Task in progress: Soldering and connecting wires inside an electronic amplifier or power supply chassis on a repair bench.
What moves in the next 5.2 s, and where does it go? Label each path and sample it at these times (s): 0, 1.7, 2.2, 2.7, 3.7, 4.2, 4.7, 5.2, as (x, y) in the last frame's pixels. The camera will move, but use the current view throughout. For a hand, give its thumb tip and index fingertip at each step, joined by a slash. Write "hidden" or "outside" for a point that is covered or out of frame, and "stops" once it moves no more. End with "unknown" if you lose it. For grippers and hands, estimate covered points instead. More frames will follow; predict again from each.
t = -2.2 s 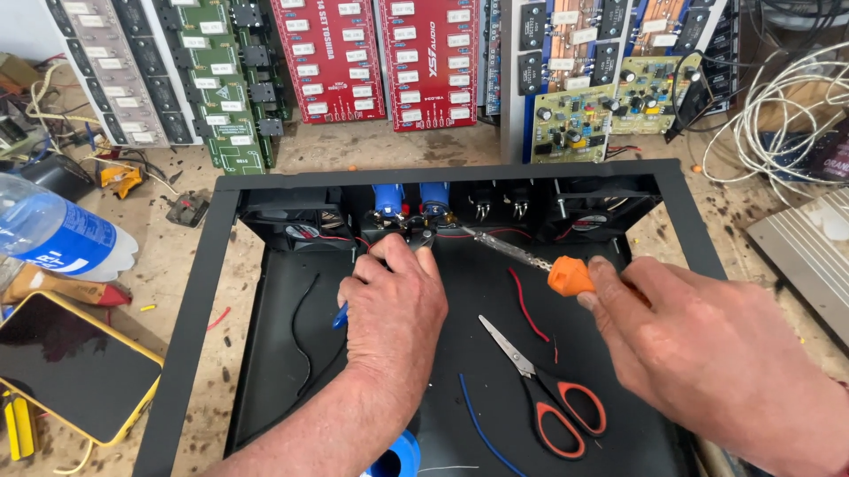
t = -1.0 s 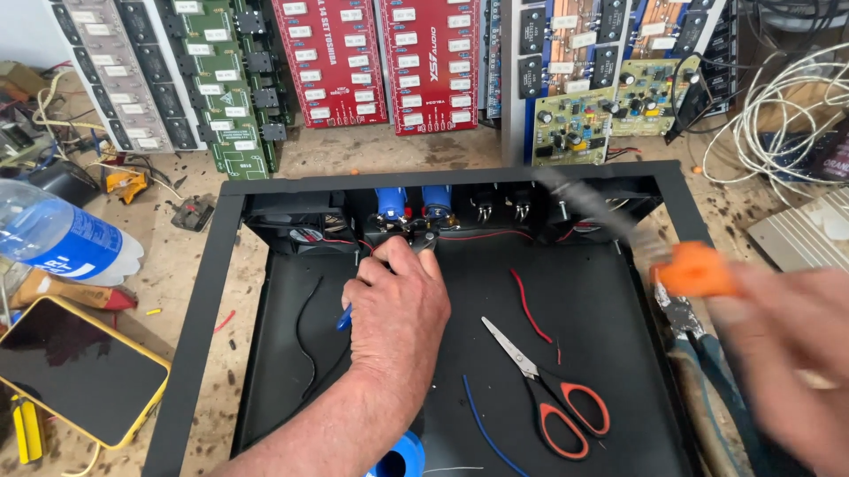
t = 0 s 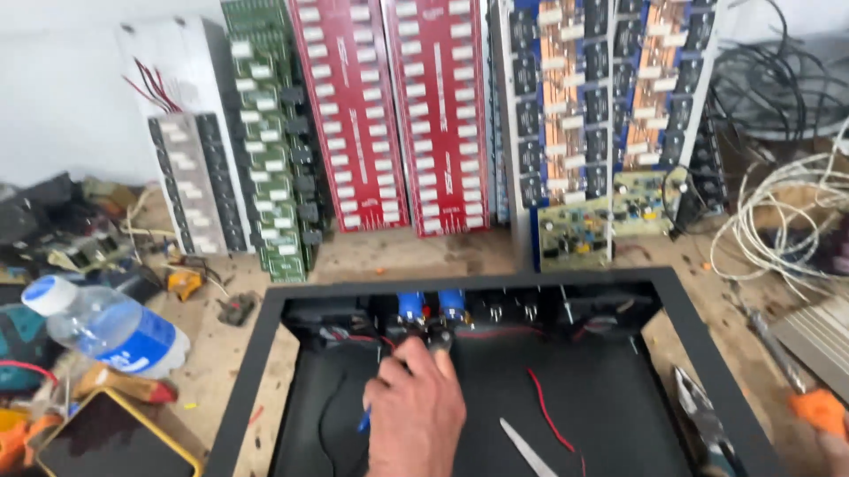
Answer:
orange-handled soldering iron: (819, 408) hidden hidden (705, 349) stops
blue-handled wire cutters: (405, 382) (412, 376) (421, 408) (399, 466) (371, 423) stops
left hand: (414, 347)/(417, 363) (421, 399)/(417, 386) (426, 457)/(426, 419) (414, 415)/(421, 398) (459, 411)/(478, 357) (447, 400)/(473, 389) (438, 422)/(468, 416) (458, 427)/(479, 427)

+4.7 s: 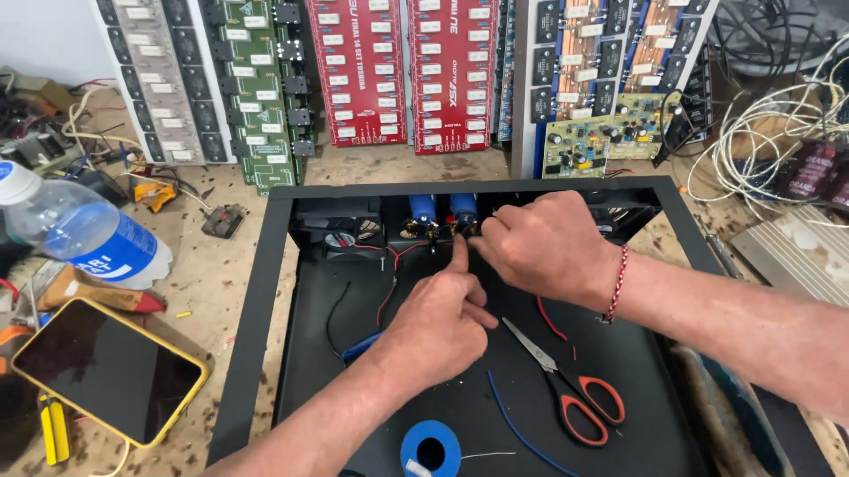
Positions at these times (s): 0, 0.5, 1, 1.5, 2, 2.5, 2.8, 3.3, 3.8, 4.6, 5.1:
left hand: (448, 334)/(476, 328) (469, 337)/(490, 336) (482, 338)/(489, 334) (462, 375)/(475, 363) (452, 375)/(460, 359) (451, 392)/(463, 366) (452, 391)/(460, 366) (441, 389)/(456, 363) (446, 387)/(459, 362) (439, 380)/(449, 355) (437, 377)/(444, 356)
right hand: (478, 234)/(507, 242) (514, 226)/(542, 241) (501, 217)/(504, 218) (487, 202)/(521, 212) (513, 187)/(520, 193) (485, 216)/(492, 184) (491, 206)/(480, 183) (489, 207)/(475, 178) (480, 210)/(478, 212) (488, 192)/(489, 205) (486, 208)/(498, 213)

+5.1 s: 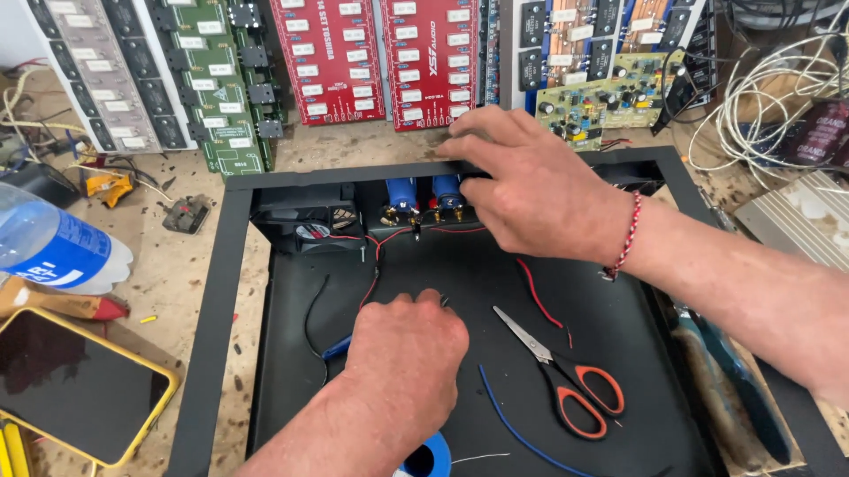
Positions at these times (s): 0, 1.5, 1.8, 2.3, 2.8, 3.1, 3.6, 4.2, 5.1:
left hand: (424, 376)/(432, 351) (424, 380)/(434, 350) (427, 380)/(438, 351) (389, 322)/(403, 306) (389, 232)/(357, 145) (390, 223)/(360, 183) (380, 220)/(360, 195) (379, 219)/(357, 187) (370, 227)/(358, 187)
right hand: (471, 191)/(484, 196) (472, 184)/(470, 190) (474, 186)/(481, 197) (487, 187)/(487, 193) (489, 199)/(480, 156) (488, 197)/(486, 170) (484, 193)/(483, 171) (482, 192)/(479, 168) (480, 197)/(468, 162)

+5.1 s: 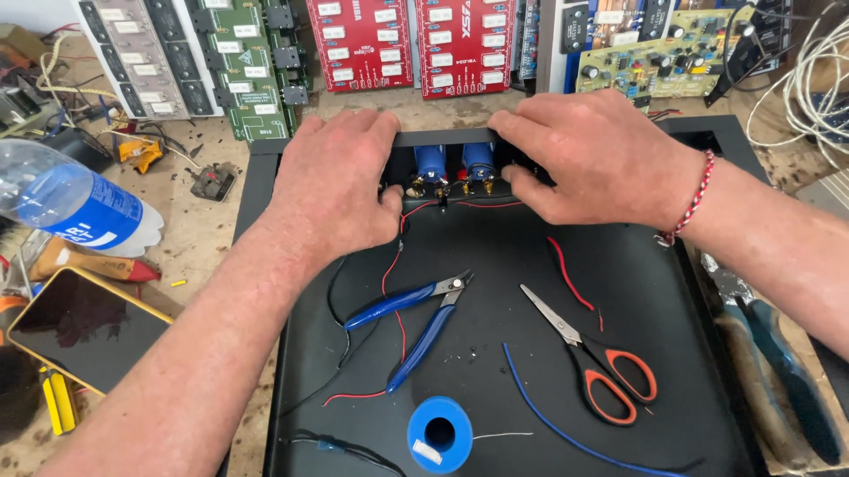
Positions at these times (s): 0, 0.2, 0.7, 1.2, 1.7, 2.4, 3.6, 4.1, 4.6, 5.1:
left hand: (393, 196)/(382, 153) (406, 193)/(383, 150) (399, 202)/(384, 143) (415, 201)/(381, 153) (393, 196)/(382, 148) (396, 195)/(383, 146) (408, 190)/(382, 148) (375, 204)/(380, 157) (406, 190)/(383, 145) (397, 197)/(382, 147)

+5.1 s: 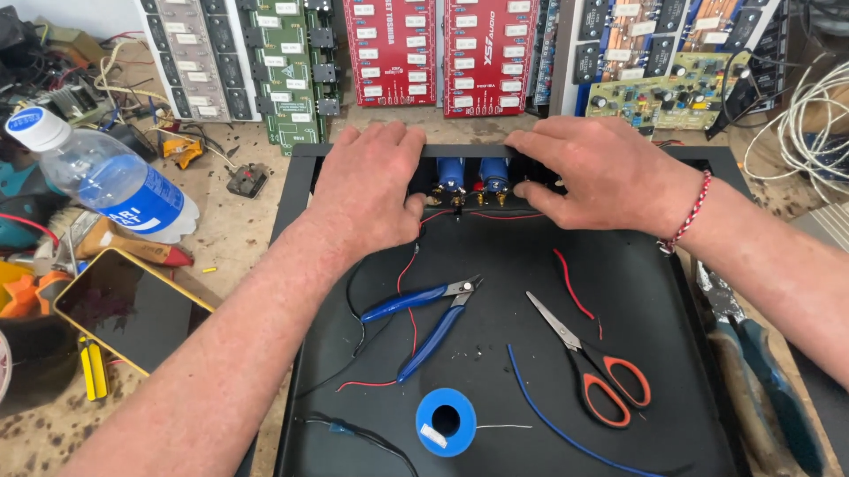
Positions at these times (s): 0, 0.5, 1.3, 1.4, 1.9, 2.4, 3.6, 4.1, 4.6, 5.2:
black wire with blue sleeve: (371, 437) (371, 437) (371, 437) (371, 437) (409, 461) (419, 454) (457, 302) (437, 361) (416, 319) (431, 333)
left hand: (420, 204)/(410, 158) (422, 198)/(410, 161) (419, 198)/(419, 146) (409, 196)/(415, 136) (322, 475)/(363, 451) (333, 473)/(374, 471) (440, 327)/(424, 356) (407, 403)/(387, 434) (361, 392)/(372, 330) (415, 366)/(429, 361)
right hand: (522, 187)/(511, 141) (522, 189)/(515, 145) (528, 184)/(518, 141) (529, 179)/(520, 136) (571, 178)/(573, 149) (563, 146)/(559, 117) (524, 252)/(493, 265) (513, 270)/(502, 289) (520, 265)/(500, 259) (493, 324)/(495, 306)

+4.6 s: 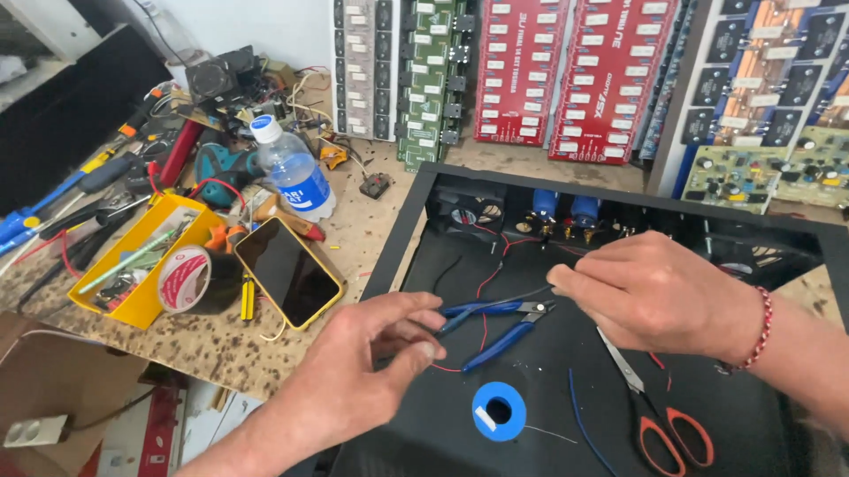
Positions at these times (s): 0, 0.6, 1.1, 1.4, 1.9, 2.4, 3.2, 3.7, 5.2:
black wire with blue sleeve: (480, 306) (490, 318) (515, 316) (514, 314) (505, 304) (497, 290) (570, 228) (552, 231) (520, 304)
left hand: (429, 347)/(446, 306) (472, 336)/(484, 338) (518, 326)/(529, 317) (506, 319)/(519, 306) (503, 310)/(520, 279) (499, 300)/(513, 278) (585, 253)/(583, 201) (542, 226)/(522, 174) (533, 307)/(547, 312)
right hand: (575, 283)/(558, 273) (542, 322)/(547, 310) (541, 313)/(545, 315) (546, 313)/(553, 326) (540, 302)/(538, 315) (522, 310)/(518, 317) (599, 252)/(583, 256) (590, 259)/(577, 246) (548, 312)/(570, 312)

